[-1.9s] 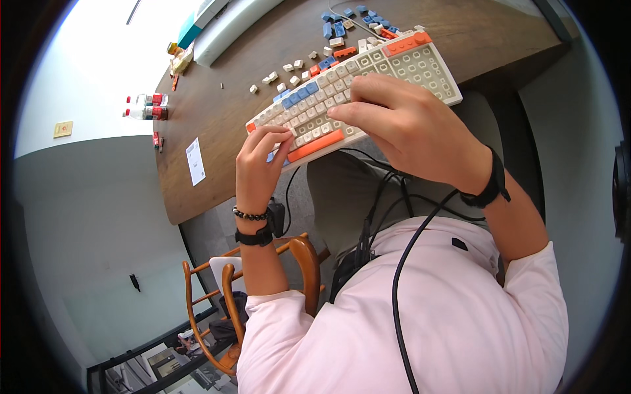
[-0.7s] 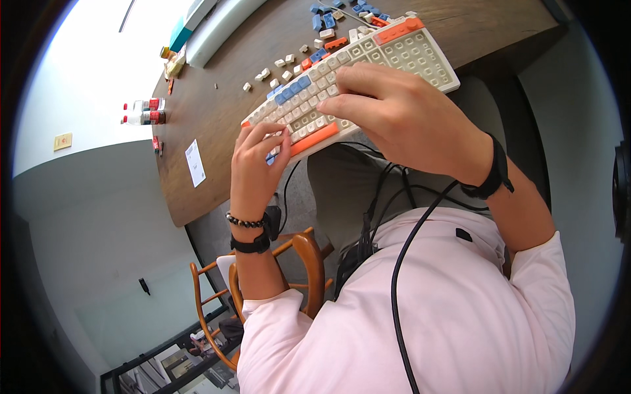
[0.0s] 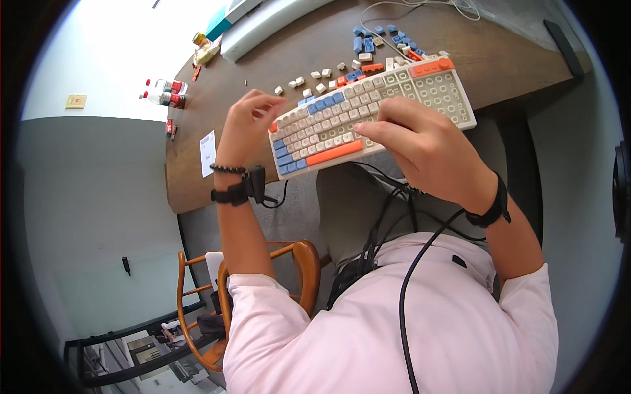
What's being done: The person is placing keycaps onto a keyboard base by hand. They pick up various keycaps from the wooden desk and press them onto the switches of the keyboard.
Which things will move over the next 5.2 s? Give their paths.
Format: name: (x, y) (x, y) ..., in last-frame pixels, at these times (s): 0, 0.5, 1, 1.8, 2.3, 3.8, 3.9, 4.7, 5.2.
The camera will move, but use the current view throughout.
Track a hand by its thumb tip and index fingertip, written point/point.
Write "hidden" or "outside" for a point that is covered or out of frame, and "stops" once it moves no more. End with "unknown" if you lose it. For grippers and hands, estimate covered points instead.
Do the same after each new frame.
cream keycap: (279, 90) (279, 91) (318, 129) (321, 134) (325, 134) (323, 136) (324, 135) hidden hidden
cream keycap: (293, 84) (293, 84) (293, 84) (293, 84) (293, 84) (293, 84) (293, 84) (292, 83) (302, 109)
left hand: (282, 112)/(285, 106) (279, 95)/(279, 87) (315, 138)/(311, 133) (316, 142)/(316, 136) (319, 142)/(320, 136) (322, 146)/(321, 141) (322, 143)/(321, 141) (294, 88)/(291, 77) (297, 121)/(297, 106)

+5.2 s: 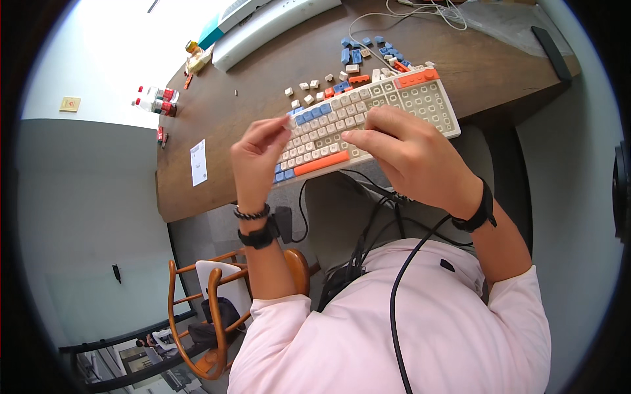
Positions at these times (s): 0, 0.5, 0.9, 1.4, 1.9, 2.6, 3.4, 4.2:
cream keycap: (291, 121) (318, 142) (316, 143) (317, 145) (318, 143) stops
left hand: (286, 132)/(286, 118) (315, 149)/(317, 140) (314, 151)/(315, 142) (319, 155)/(320, 145) (317, 147)/(317, 130) (318, 146)/(312, 142) (318, 148)/(314, 134) (315, 149)/(315, 141)

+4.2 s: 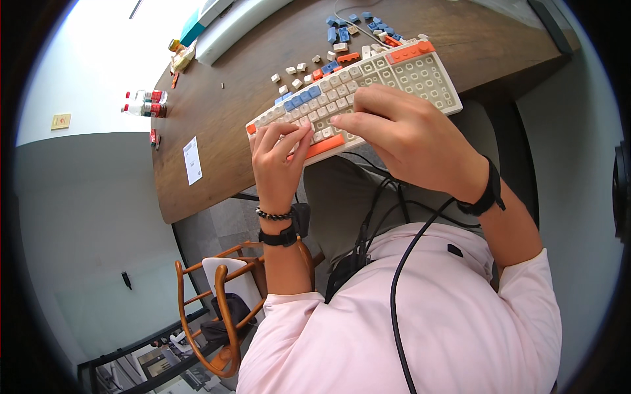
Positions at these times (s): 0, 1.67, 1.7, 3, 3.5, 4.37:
cream keycap: (276, 78) (275, 79) (274, 79) (319, 122) (320, 124) (325, 129)
left hand: (307, 135)/(307, 126) (277, 81)/(276, 72) (276, 82)/(275, 72) (315, 132)/(314, 123) (316, 136)/(316, 125) (324, 137)/(321, 135)
right hand: (364, 137)/(348, 123) (371, 134)/(348, 119) (371, 134)/(348, 119) (367, 126)/(339, 112) stops

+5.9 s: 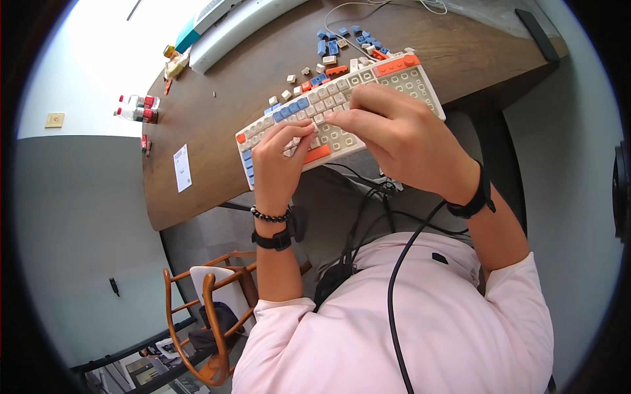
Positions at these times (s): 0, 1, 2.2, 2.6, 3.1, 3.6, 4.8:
cream keycap: (291, 79) (291, 79) (291, 79) (296, 79) (317, 127) (311, 130) hidden
left hand: (311, 135)/(309, 127) (315, 141)/(313, 136) (283, 86)/(286, 78) (292, 84)/(294, 75) (321, 136)/(314, 129) (332, 133)/(328, 128) (335, 142)/(336, 135)
right hand: (355, 131)/(330, 119) (355, 135)/(331, 122) (358, 140)/(337, 124) (362, 134)/(342, 117) (367, 121)/(341, 109) (371, 118)/(345, 108) (387, 91)/(376, 80)

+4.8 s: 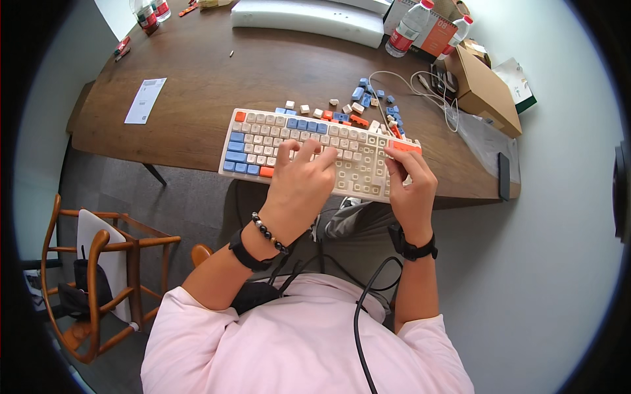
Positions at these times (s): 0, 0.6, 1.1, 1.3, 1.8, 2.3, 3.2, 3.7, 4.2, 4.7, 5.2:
cream keycap: (290, 104) (290, 104) (283, 106) (286, 106) (321, 113) (347, 170) (343, 161) (339, 164) (340, 164) (339, 163) (330, 166)
left hand: (322, 175)/(325, 169) (287, 117)/(293, 111) (285, 105)/(286, 100) (286, 104)/(287, 99) (313, 127)/(318, 112) (338, 171)/(347, 148) (282, 124)/(283, 112) (279, 123)/(269, 101) (278, 123)/(272, 108) stops
right hand: (388, 162)/(388, 149) (388, 170)/(392, 165) (428, 160)/(430, 158) (428, 159)/(430, 157) (422, 161)/(427, 154) (347, 178)/(353, 165) (347, 168)/(350, 160) (343, 173)/(345, 165) (344, 175)/(346, 165) (345, 171)/(346, 163) (338, 174)/(340, 167)

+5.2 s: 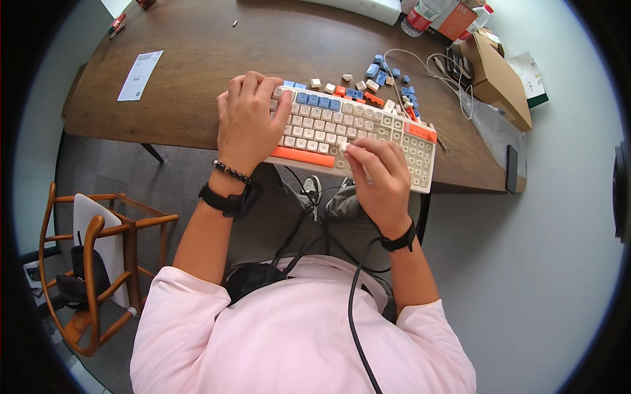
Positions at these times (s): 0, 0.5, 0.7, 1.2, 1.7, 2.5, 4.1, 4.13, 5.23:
cream keycap: (329, 88) (329, 88) (329, 88) (329, 88) (329, 88) (329, 88) (330, 91) (329, 89) (363, 142)
left hand: (284, 95)/(278, 84) (290, 98)/(284, 85) (289, 99)/(284, 87) (286, 96)/(279, 83) (286, 77)/(282, 66) (321, 80)/(323, 71) (337, 172)/(338, 166) (337, 173)/(339, 167) (337, 163)/(343, 150)
right hand: (350, 155)/(354, 148) (347, 164)/(343, 151) (347, 168)/(341, 152) (346, 172)/(339, 157) (349, 170)/(339, 159) (401, 152)/(402, 142) (331, 84)/(330, 82) (331, 85)/(329, 82) (364, 148)/(367, 136)

